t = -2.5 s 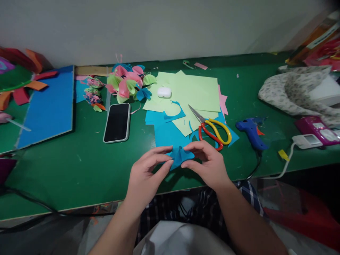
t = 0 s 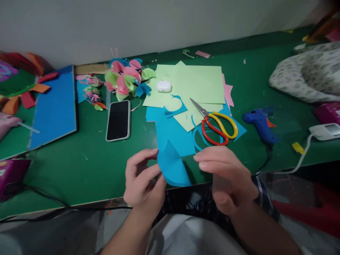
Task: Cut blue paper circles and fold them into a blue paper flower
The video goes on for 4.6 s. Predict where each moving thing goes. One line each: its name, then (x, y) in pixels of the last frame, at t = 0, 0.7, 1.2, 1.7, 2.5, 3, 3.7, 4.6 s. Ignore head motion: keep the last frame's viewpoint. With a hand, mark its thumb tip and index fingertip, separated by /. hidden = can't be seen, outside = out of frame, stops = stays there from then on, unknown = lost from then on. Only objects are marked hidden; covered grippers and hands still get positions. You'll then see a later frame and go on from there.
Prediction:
folded blue paper flower: (172, 165) (181, 165) (183, 161) (185, 166) (191, 183) (176, 158) (169, 151) (169, 153)
left hand: (165, 165)/(168, 166) (168, 165)/(169, 168) (169, 167)/(170, 171) (171, 172)/(174, 175) (173, 181)/(174, 186) (164, 159)/(166, 161) (163, 155)/(168, 152) (154, 162)/(158, 158)
right hand: (220, 202)/(202, 167) (184, 158)/(183, 157) (184, 165)/(185, 160) (183, 164)/(187, 162) (195, 180)/(192, 168) (204, 163)/(190, 151) (183, 153)/(179, 153) (170, 161)/(165, 144)

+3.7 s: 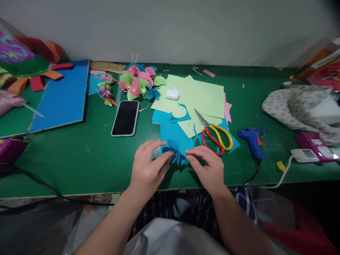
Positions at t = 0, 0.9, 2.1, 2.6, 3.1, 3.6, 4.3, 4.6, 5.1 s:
folded blue paper flower: (174, 152) (171, 155) (173, 159) (175, 149) (179, 147) (179, 145) (175, 144) (186, 140) (180, 141)
left hand: (168, 155)/(172, 153) (157, 161)/(160, 158) (165, 159)/(170, 161) (159, 150)/(162, 140) (175, 155)/(175, 150) (178, 147)/(174, 143) (174, 142)/(173, 140) (176, 153)/(167, 145) (179, 148)/(175, 142)
right hand: (187, 155)/(183, 155) (172, 162)/(169, 146) (179, 156)/(177, 140) (187, 146)/(185, 143) (191, 147)/(186, 145) (186, 149)/(183, 146) (180, 149)/(180, 144) (189, 144)/(190, 142) (185, 147)/(188, 144)

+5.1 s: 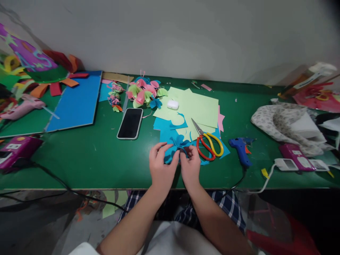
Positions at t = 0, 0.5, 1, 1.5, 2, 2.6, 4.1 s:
folded blue paper flower: (177, 146) (175, 146) (174, 149) (171, 160) (173, 160) (174, 159) (176, 153)
left hand: (176, 151)/(172, 146) (171, 149)/(170, 147) (167, 152)/(173, 152) (166, 156)/(171, 156) (172, 160)/(173, 156) (172, 158)/(173, 159) (173, 154)/(175, 155)
right hand: (181, 151)/(183, 149) (176, 151)/(180, 150) (183, 151)/(181, 145) (176, 158)/(172, 156) (176, 157)/(174, 158) (177, 156)/(174, 157) (180, 155)/(176, 156)

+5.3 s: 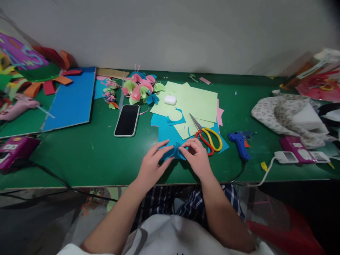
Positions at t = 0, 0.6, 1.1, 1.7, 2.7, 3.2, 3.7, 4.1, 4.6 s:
folded blue paper flower: (175, 151) (175, 152) (176, 154) (176, 155) (176, 155) (168, 156) (170, 156) stops
left hand: (171, 158)/(173, 148) (170, 153)/(170, 153) (171, 158)/(173, 158) (171, 158)/(174, 158) (171, 160)/(173, 160) (161, 155)/(163, 152) (165, 158)/(167, 154) (165, 160)/(166, 159) (164, 153)/(171, 147)
right hand: (180, 147)/(181, 149) (178, 152)/(178, 148) (181, 156)/(178, 155) (181, 157)/(181, 162) (181, 155)/(179, 158) (176, 157)/(173, 150) (173, 158)/(175, 156) (174, 158)/(173, 150) (187, 148)/(184, 146)

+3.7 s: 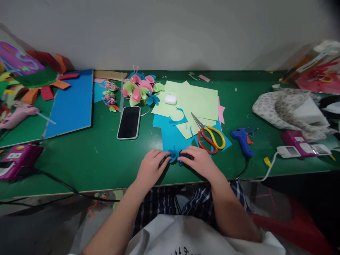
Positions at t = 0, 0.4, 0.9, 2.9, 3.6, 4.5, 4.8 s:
folded blue paper flower: (174, 156) (176, 156) (178, 155) (159, 139) stops
scissors with red and yellow handles: (207, 132) (207, 132) (207, 132) (207, 136) (221, 127) (218, 111) (214, 113)
blue paper scrap with round cutout: (178, 121) (178, 121) (178, 121) (178, 121) (169, 124) (199, 114) (197, 117)
left hand: (170, 158)/(171, 155) (171, 160)/(171, 160) (169, 154)/(175, 147) (174, 218)/(194, 205) (177, 118)/(177, 114) (185, 113)/(184, 109) (193, 116)/(190, 119)
right hand: (178, 159)/(179, 156) (179, 158)/(177, 150) (192, 147)/(188, 146) (222, 146)/(222, 136) (215, 136)/(222, 125) (203, 114)/(216, 108) (199, 117)/(213, 110)

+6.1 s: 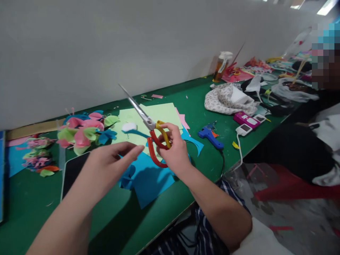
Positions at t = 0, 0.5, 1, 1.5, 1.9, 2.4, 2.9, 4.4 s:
scissors with red and yellow handles: (155, 132) (141, 145) (189, 131) (183, 135) (184, 135) (181, 137) (174, 132) (176, 139)
blue paper scrap with round cutout: (138, 133) (140, 128) (134, 142) (140, 149) stops
curved blue paper offcut: (195, 145) (195, 145) (195, 145) (195, 145) (195, 145) (195, 145) (169, 146) (164, 138)
left hand: (140, 144)/(136, 151) (143, 143)/(141, 144) (140, 146)/(136, 142) (143, 150)/(140, 144) (152, 158)/(153, 148) (177, 187)/(179, 170) (172, 162)/(178, 160) (166, 152)/(165, 148)
right hand: (157, 148)/(159, 128) (149, 160)/(143, 139) (198, 139)/(193, 128) (195, 142)/(188, 133) (193, 143)/(187, 133) (191, 145)/(186, 135) (174, 144)/(178, 131) (164, 152)/(176, 135)

